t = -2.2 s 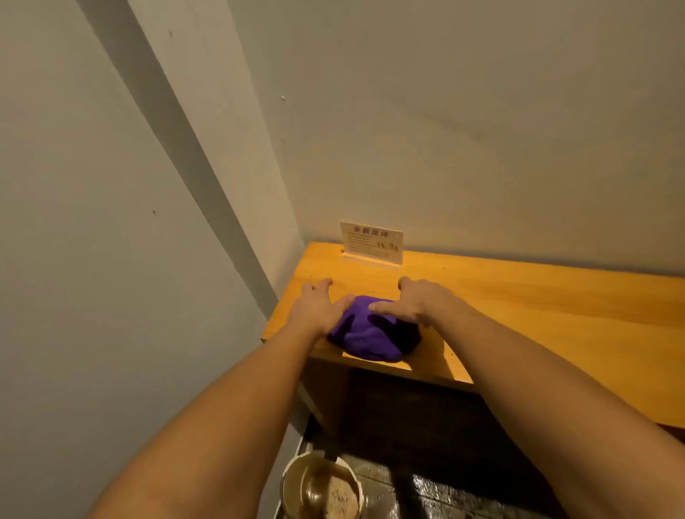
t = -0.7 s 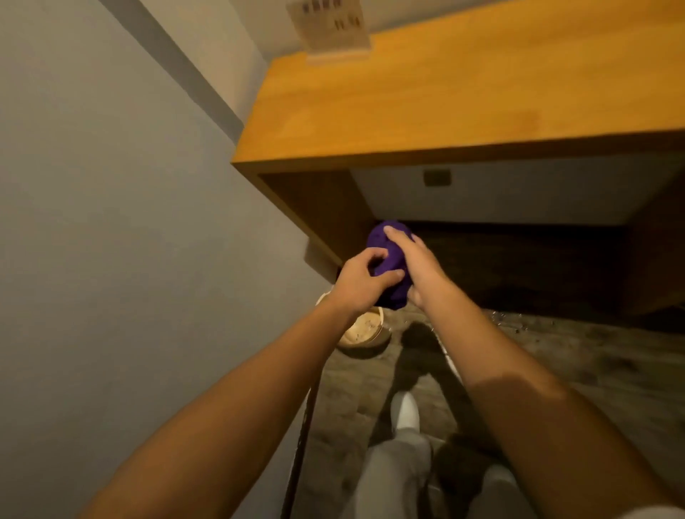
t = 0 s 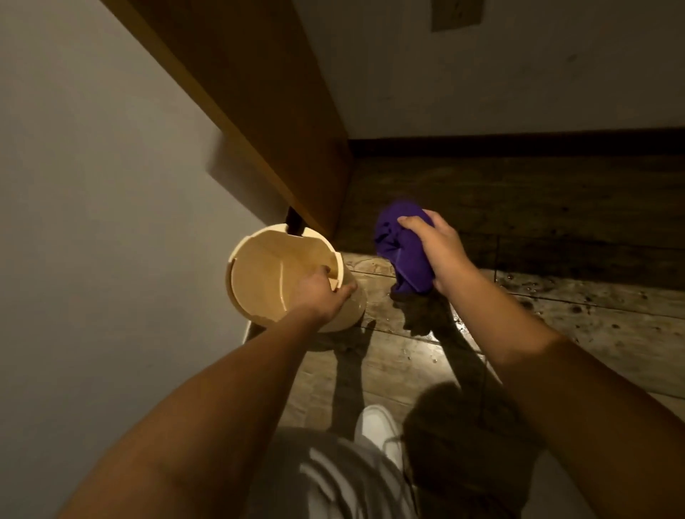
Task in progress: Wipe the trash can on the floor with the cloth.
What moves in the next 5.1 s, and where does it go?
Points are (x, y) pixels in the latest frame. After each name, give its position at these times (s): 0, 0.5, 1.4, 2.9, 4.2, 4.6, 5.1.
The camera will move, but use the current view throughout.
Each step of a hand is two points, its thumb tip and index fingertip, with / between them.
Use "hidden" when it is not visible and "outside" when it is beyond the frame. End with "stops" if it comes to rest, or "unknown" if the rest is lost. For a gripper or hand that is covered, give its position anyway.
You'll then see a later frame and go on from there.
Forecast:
purple cloth: (405, 246) (400, 235) (397, 271) (459, 290) (410, 278) (478, 263) (406, 286)
beige plastic trash can: (294, 280) (335, 264) (363, 278) (385, 284) (397, 279) (398, 274) (375, 288)
left hand: (349, 283)/(330, 273) (333, 265)/(332, 251) (315, 255)/(336, 275) (338, 257)/(353, 273) (352, 251)/(374, 270) (369, 250)/(386, 264) (333, 247)/(361, 262)
right hand: (396, 216)/(407, 210) (386, 209)/(390, 196) (388, 249)/(392, 230) (454, 283)/(463, 254) (381, 270)/(383, 242) (481, 246)/(494, 226) (390, 285)/(397, 256)

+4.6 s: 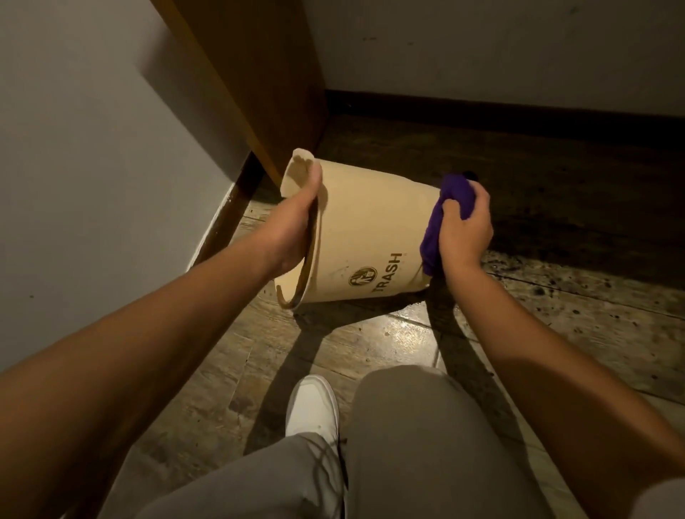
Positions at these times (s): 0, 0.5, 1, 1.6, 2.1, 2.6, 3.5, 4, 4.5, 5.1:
purple cloth: (446, 219) (361, 231) (348, 229) (411, 219) (406, 241) (389, 234) (353, 230) (344, 217) (420, 217) (368, 215)
beige plastic trash can: (359, 232) (333, 249) (342, 249) (337, 235) (329, 242) (331, 255) (335, 243) (327, 230) (334, 237) (334, 242)
left hand: (319, 172)/(340, 196) (279, 169)/(312, 199) (290, 170)/(321, 201) (341, 209)/(350, 217) (307, 205)/(321, 222) (303, 247)/(309, 266) (302, 194)/(320, 215) (296, 177)/(328, 199) (276, 182)/(278, 205) (278, 170)/(299, 196)
right hand: (452, 199)/(469, 180) (342, 227)/(356, 197) (318, 234)/(321, 196) (407, 206)/(425, 186) (400, 223)/(418, 205) (375, 198)/(385, 181) (332, 242)/(337, 200) (319, 222)/(323, 183) (413, 198)/(434, 179) (346, 215)/(357, 180)

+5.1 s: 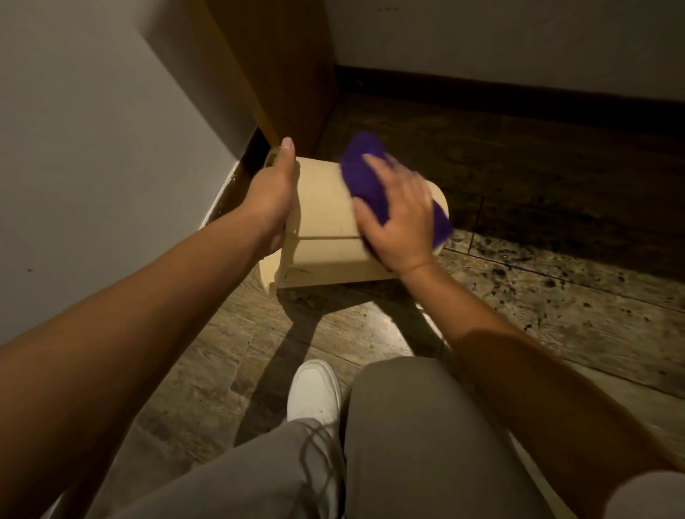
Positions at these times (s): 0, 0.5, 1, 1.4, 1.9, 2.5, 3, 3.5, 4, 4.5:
purple cloth: (382, 195) (367, 183) (467, 179) (426, 201) (443, 188) (386, 297) (433, 192) (315, 209) (421, 216) (367, 243)
beige plastic trash can: (345, 223) (351, 218) (354, 226) (358, 222) (349, 217) (335, 209) (351, 232) (339, 249) (340, 257) (338, 251)
left hand: (288, 143)/(310, 173) (290, 134)/(328, 166) (284, 150)/(290, 176) (308, 146)/(314, 167) (281, 146)/(297, 177) (270, 144)/(282, 170) (311, 172)/(319, 185) (251, 159)/(300, 186) (277, 159)/(304, 185) (271, 159)/(296, 185)
right hand: (359, 194)/(372, 157) (333, 186)/(339, 147) (465, 175)/(481, 155) (407, 220)/(426, 191) (450, 176)/(462, 153) (379, 272)/(379, 250) (434, 169)/(446, 153) (291, 230)/(296, 189) (391, 211)/(405, 183) (353, 280)/(345, 254)

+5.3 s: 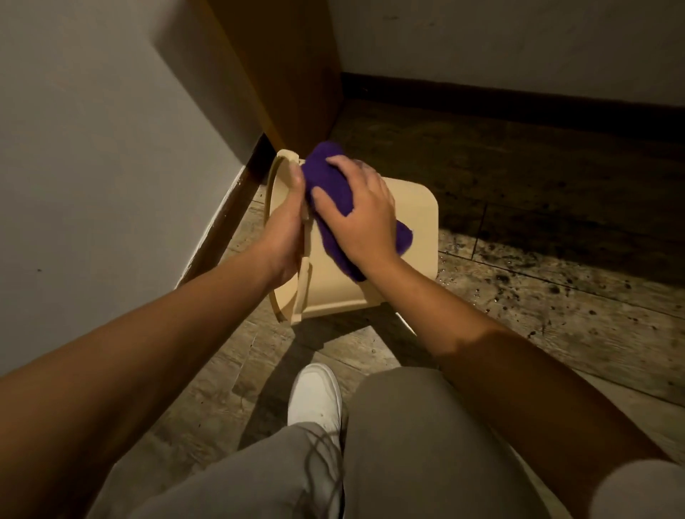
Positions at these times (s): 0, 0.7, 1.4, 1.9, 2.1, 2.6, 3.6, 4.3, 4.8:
purple cloth: (342, 210) (424, 207) (428, 237) (350, 199) (324, 210) (423, 204) (403, 283) (380, 211) (368, 276)
beige plastic trash can: (351, 241) (347, 227) (341, 247) (344, 222) (350, 221) (350, 225) (353, 214) (335, 207) (331, 200)
left hand: (302, 170)/(333, 184) (322, 204)/(316, 194) (281, 180)/(287, 204) (305, 175)/(331, 192) (296, 185)/(324, 196) (302, 175)/(310, 183) (288, 153)/(288, 156) (318, 162)/(332, 169) (282, 153)/(296, 160)
right hand: (318, 187)/(332, 160) (424, 184)/(448, 167) (421, 235)/(440, 215) (349, 192)/(364, 154) (310, 211)/(326, 172) (420, 187)/(442, 164) (394, 310)/(398, 277) (363, 184)/(371, 146) (340, 253)/(349, 234)

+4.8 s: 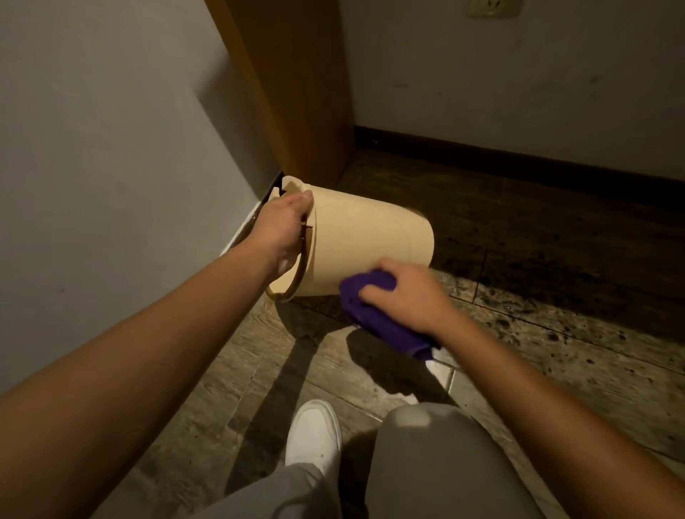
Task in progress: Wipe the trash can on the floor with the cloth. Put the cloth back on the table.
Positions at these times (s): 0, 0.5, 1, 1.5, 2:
purple cloth: (380, 314) (361, 311) (373, 226) hidden hidden
beige plastic trash can: (348, 241) (274, 242) (252, 212) stops
left hand: (308, 196)/(320, 203) (345, 246)/(341, 231) (290, 132)/(297, 174) unknown
right hand: (356, 290)/(363, 272) (332, 283)/(340, 266) (346, 171)/(361, 170) unknown

